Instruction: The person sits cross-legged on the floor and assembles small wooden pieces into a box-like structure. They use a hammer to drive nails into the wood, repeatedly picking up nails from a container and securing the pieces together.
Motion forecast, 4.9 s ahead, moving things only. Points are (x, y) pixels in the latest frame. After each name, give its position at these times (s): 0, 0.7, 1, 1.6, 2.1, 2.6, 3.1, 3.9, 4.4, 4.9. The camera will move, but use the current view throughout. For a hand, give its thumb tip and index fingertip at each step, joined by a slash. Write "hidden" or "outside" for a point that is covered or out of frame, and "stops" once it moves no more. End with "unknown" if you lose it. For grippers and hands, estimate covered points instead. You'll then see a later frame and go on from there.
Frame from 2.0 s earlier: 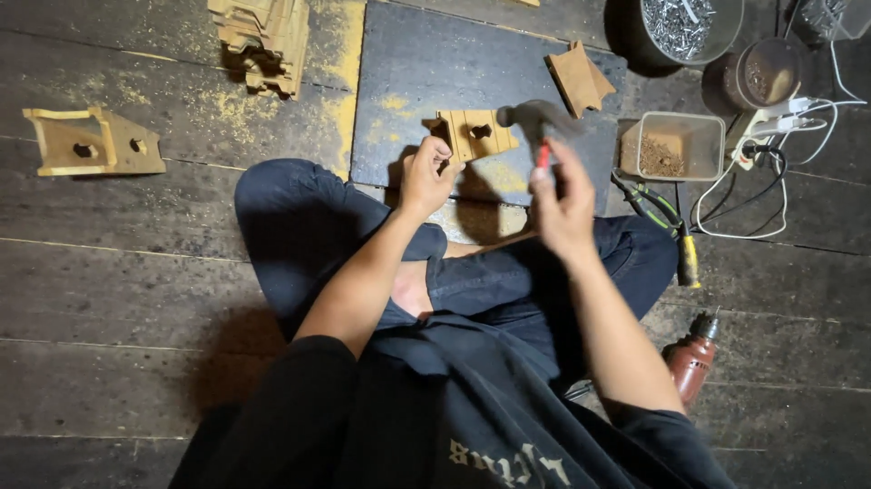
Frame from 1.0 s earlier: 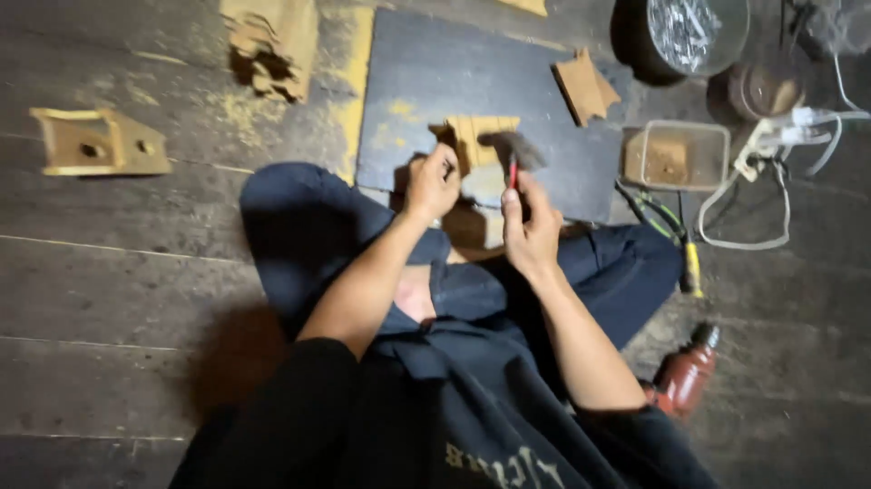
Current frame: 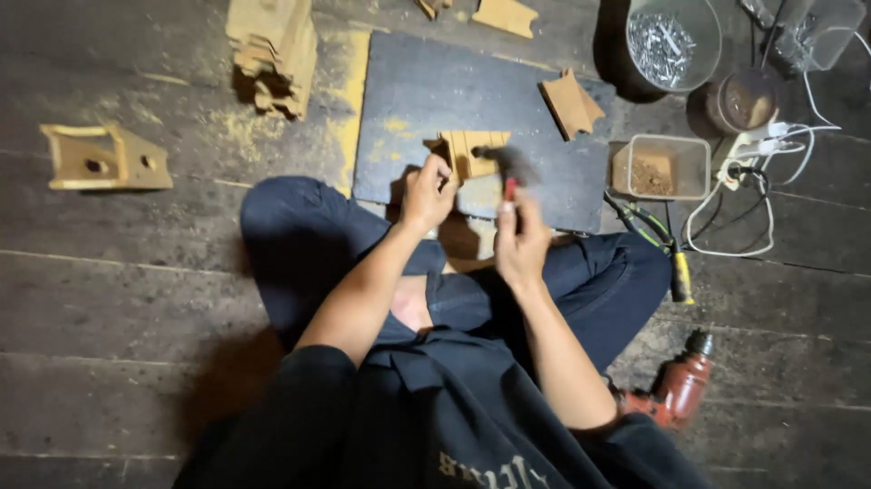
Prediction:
claw hammer with red and black handle: (512, 187) (557, 195) (560, 188) stops
tapered wooden box assembly with cut-out holes: (472, 153) (460, 146) (497, 160) (492, 165) stops
left hand: (456, 183)/(447, 175) (468, 152)/(443, 124) (489, 193)/(513, 156) (494, 198)/(497, 148) (498, 192)/(495, 149) (498, 191)/(493, 147) (497, 191)/(493, 147) (494, 195)/(498, 154) (487, 196)/(498, 153) (476, 193)/(497, 154)
right hand: (507, 208)/(509, 191) (549, 209)/(552, 204) (635, 165)/(645, 156) (645, 169)/(644, 164) (658, 166)/(658, 162) (656, 163)/(659, 163) (666, 157)/(664, 152) (512, 188)/(514, 183) stops

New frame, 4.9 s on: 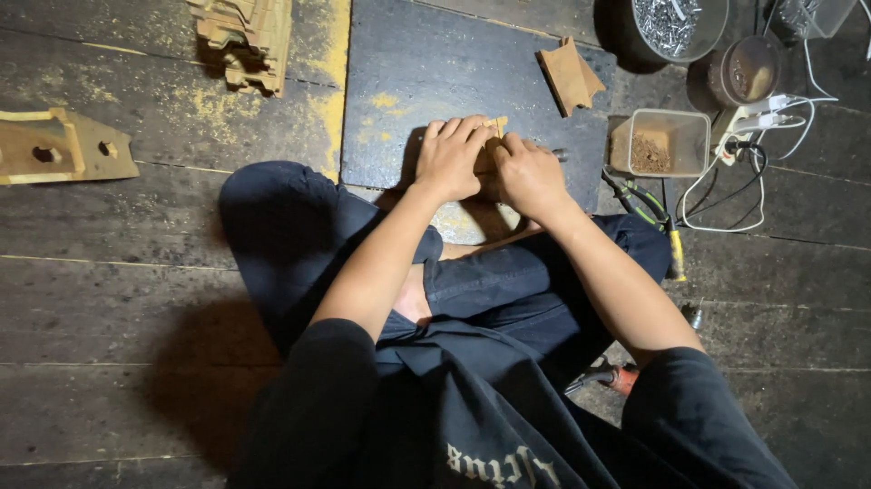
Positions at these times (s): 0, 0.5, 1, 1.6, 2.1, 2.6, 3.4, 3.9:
claw hammer with red and black handle: (555, 158) (555, 158) (555, 158) hidden hidden hidden (542, 188) (529, 188)
left hand: (468, 175)/(491, 133) (465, 176)/(491, 135) (479, 179)/(488, 140) (487, 181)/(488, 138) (484, 182)/(489, 144) (485, 179)/(486, 146) (479, 179)/(484, 145) (474, 182)/(485, 146)
right hand: (503, 171)/(504, 166) (500, 169)/(498, 161) (499, 175)/(496, 167) (502, 180)/(497, 124) (499, 180)/(510, 149) (498, 180)/(511, 142) (544, 205)/(546, 180) (529, 209)/(524, 198)

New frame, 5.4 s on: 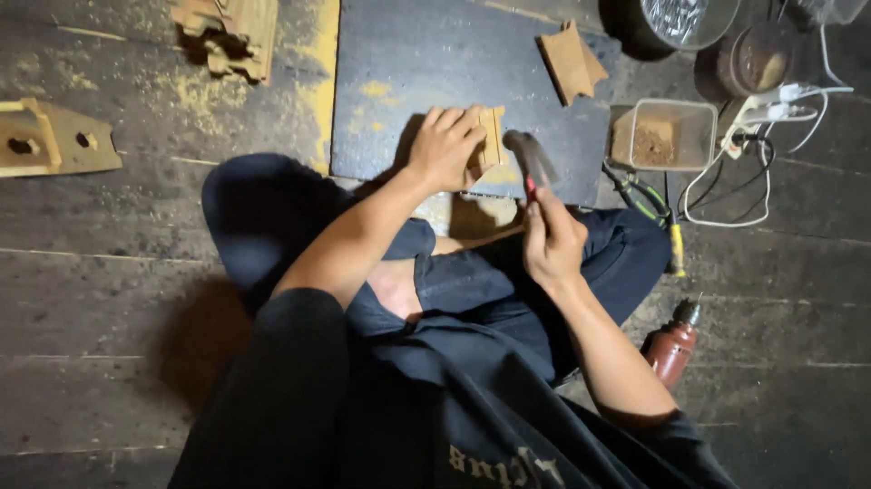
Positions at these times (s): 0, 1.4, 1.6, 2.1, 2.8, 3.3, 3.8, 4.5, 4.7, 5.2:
claw hammer with red and black handle: (532, 186) (556, 156) (556, 156) (556, 156) (556, 156) (556, 156) (556, 156) (556, 156) (556, 156) (554, 135)
tapered wooden box assembly with cut-out holes: (478, 139) (465, 139) (464, 137) (463, 139) (465, 138) (462, 118) (463, 120) (462, 117) (465, 113) (458, 106)
left hand: (469, 171)/(479, 144) (461, 174)/(448, 117) (459, 169)/(449, 116) (461, 168)/(448, 117) (465, 166)/(451, 112) (461, 151)/(449, 95) (463, 151)/(449, 96) (459, 147)/(449, 94) (466, 144)/(447, 90) (465, 132)/(448, 76)
right hand: (530, 209)/(525, 193) (619, 140)/(630, 129) (639, 143)/(649, 140) (674, 132)/(670, 132) (652, 97)/(659, 85) (475, 130)/(480, 131) (476, 142)/(480, 139) (465, 148)/(464, 131) (525, 145)/(534, 107) (557, 153)/(550, 137)

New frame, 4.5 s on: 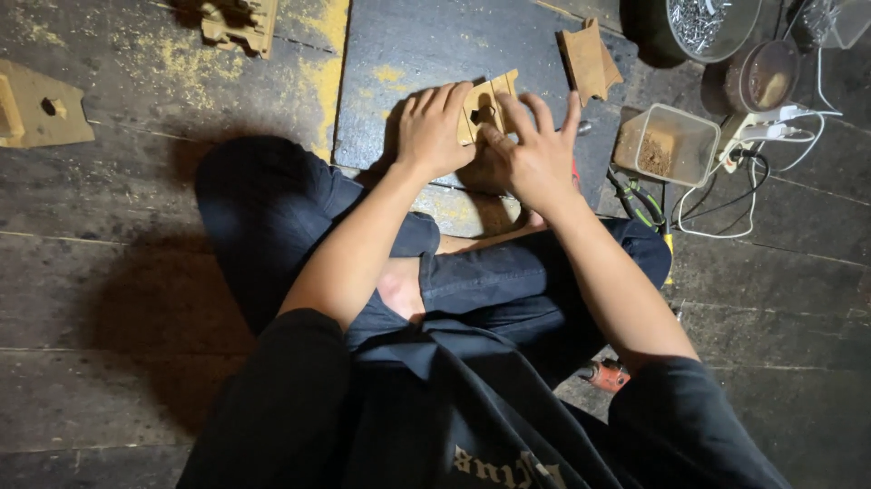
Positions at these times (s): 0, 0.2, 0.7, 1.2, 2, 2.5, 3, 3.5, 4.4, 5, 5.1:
claw hammer with red and black handle: (574, 168) (574, 168) (575, 139) (507, 142) (518, 145) (529, 143) (550, 163) (580, 155) stops
tapered wooden box assembly with cut-out holes: (480, 110) (483, 106) (478, 98) (476, 97) (480, 93) (489, 85) (475, 110) (496, 131) (501, 126) stops
left hand: (473, 142)/(469, 84) (480, 138)/(466, 79) (481, 126)/(471, 65) (476, 128)/(470, 65) (468, 134)/(473, 69) (472, 127)/(472, 65) (443, 107)/(477, 68) (469, 151)/(466, 117) (474, 155)/(457, 132) (478, 154)/(459, 141) (480, 152)/(461, 141)
right hand: (484, 145)/(485, 127) (545, 147)/(559, 108) (575, 157)/(568, 139) (516, 159)/(514, 146) (521, 168)/(514, 149) (532, 167)/(526, 156) (556, 180)/(549, 158) (640, 154)/(649, 150) (654, 143)/(655, 138) (683, 121)/(677, 93) (653, 108)/(638, 90)

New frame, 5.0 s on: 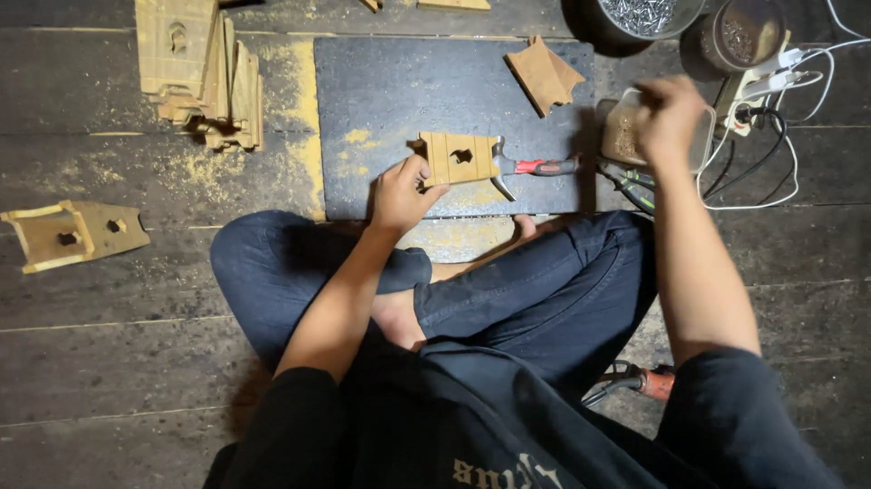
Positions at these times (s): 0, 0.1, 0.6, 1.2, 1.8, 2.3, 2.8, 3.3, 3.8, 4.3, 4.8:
claw hammer with red and black handle: (531, 167) (531, 167) (531, 167) (531, 167) (523, 177) (512, 145) (480, 163) (497, 149) (478, 171) (504, 156) (483, 182)
tapered wooden box assembly with cut-out holes: (457, 158) (459, 154) (441, 142) (441, 142) (442, 141) (440, 134) (439, 135) (442, 131) (441, 135) (443, 133) (445, 142)
left hand: (446, 187)/(422, 181) (449, 185)/(425, 180) (440, 177)/(417, 166) (439, 175)/(414, 168) (446, 170)/(438, 118) (444, 170)/(424, 114) stops
right hand: (649, 106)/(632, 83) (596, 106)/(575, 94) (462, 152)/(462, 128) (456, 162)/(454, 157) (526, 197)/(527, 165) (516, 172)/(519, 135) (495, 178)/(488, 147) (510, 176)/(502, 157) (495, 181)/(486, 170) (513, 182)/(511, 154) (493, 187)/(488, 167)

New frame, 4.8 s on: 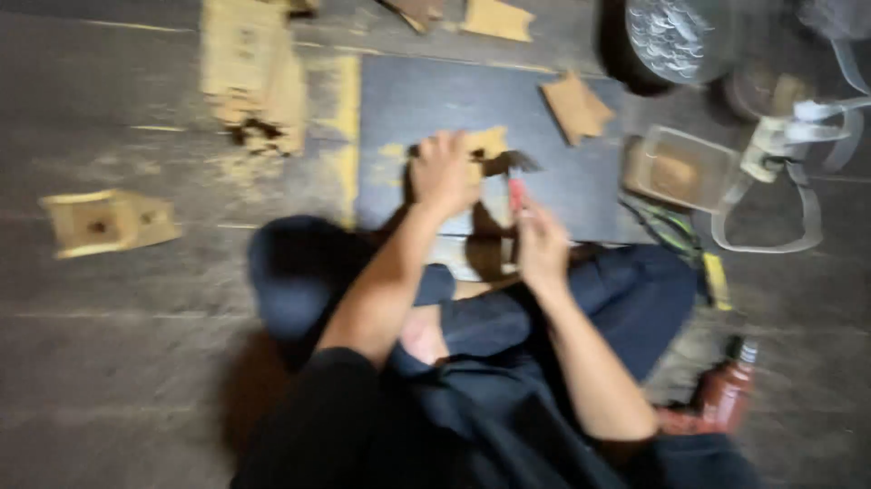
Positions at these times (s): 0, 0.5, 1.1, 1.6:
claw hammer with red and black handle: (517, 193) (544, 181) (548, 189) (543, 216)
tapered wooden box assembly with cut-out holes: (476, 151) (478, 140) (468, 180) (461, 229)
left hand: (475, 175)/(460, 123) (469, 175)/(453, 119) (465, 209)/(473, 141) (475, 299)/(401, 199)
right hand: (527, 198)/(522, 178) (529, 208)/(526, 188) (528, 209)/(563, 163) (453, 251)/(492, 192)

